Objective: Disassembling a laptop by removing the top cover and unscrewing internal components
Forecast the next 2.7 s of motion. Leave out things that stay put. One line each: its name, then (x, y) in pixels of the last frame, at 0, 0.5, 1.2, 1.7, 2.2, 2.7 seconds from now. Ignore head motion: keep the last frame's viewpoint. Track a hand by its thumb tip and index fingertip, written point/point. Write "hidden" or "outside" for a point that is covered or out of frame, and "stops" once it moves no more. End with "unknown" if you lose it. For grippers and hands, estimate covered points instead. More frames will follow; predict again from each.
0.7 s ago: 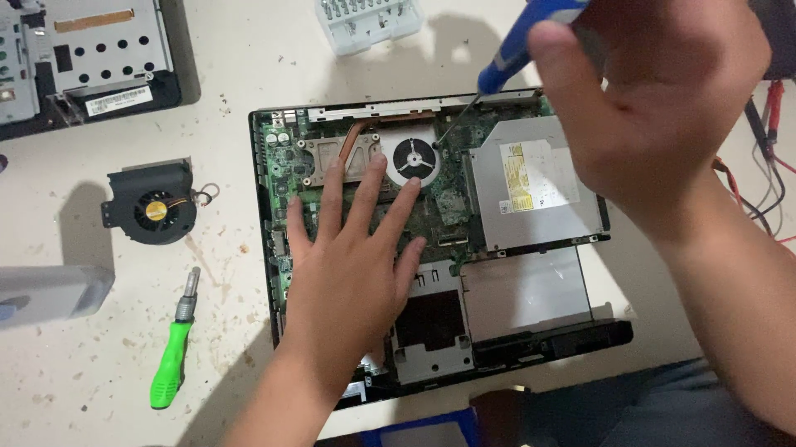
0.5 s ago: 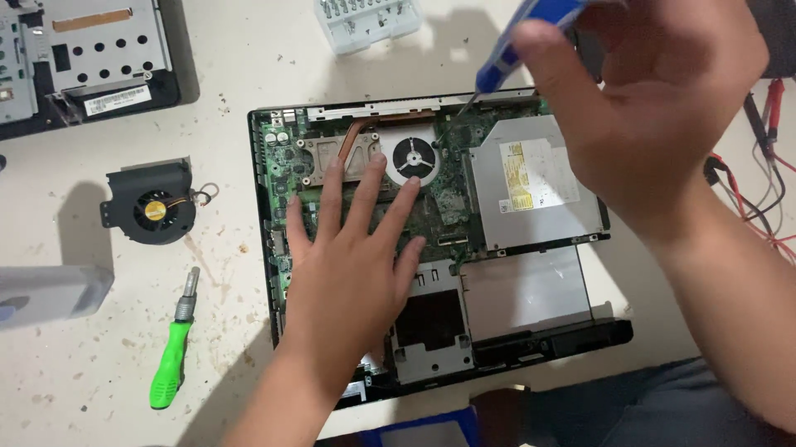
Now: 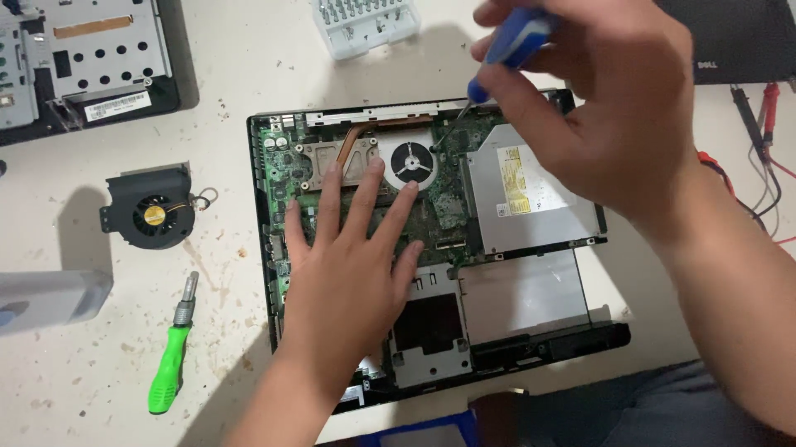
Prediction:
blue-handled screwdriver: (493, 75) (482, 102) (464, 105) (557, 193) (594, 226) (608, 222)
small green circuit board with black cable: (454, 139) (454, 139) (445, 145) (483, 170) (416, 226) (398, 222)
left hand: (418, 242)/(413, 186) (418, 244)/(412, 184) (416, 247)/(411, 184) (511, 296)/(494, 240) (437, 233)/(450, 216) (423, 228)/(432, 231)
right hand: (484, 71)/(489, 18) (459, 113)/(476, 125) (437, 139)/(464, 147) (481, 194)/(487, 180) (526, 191)/(525, 177) (532, 239)/(515, 207)

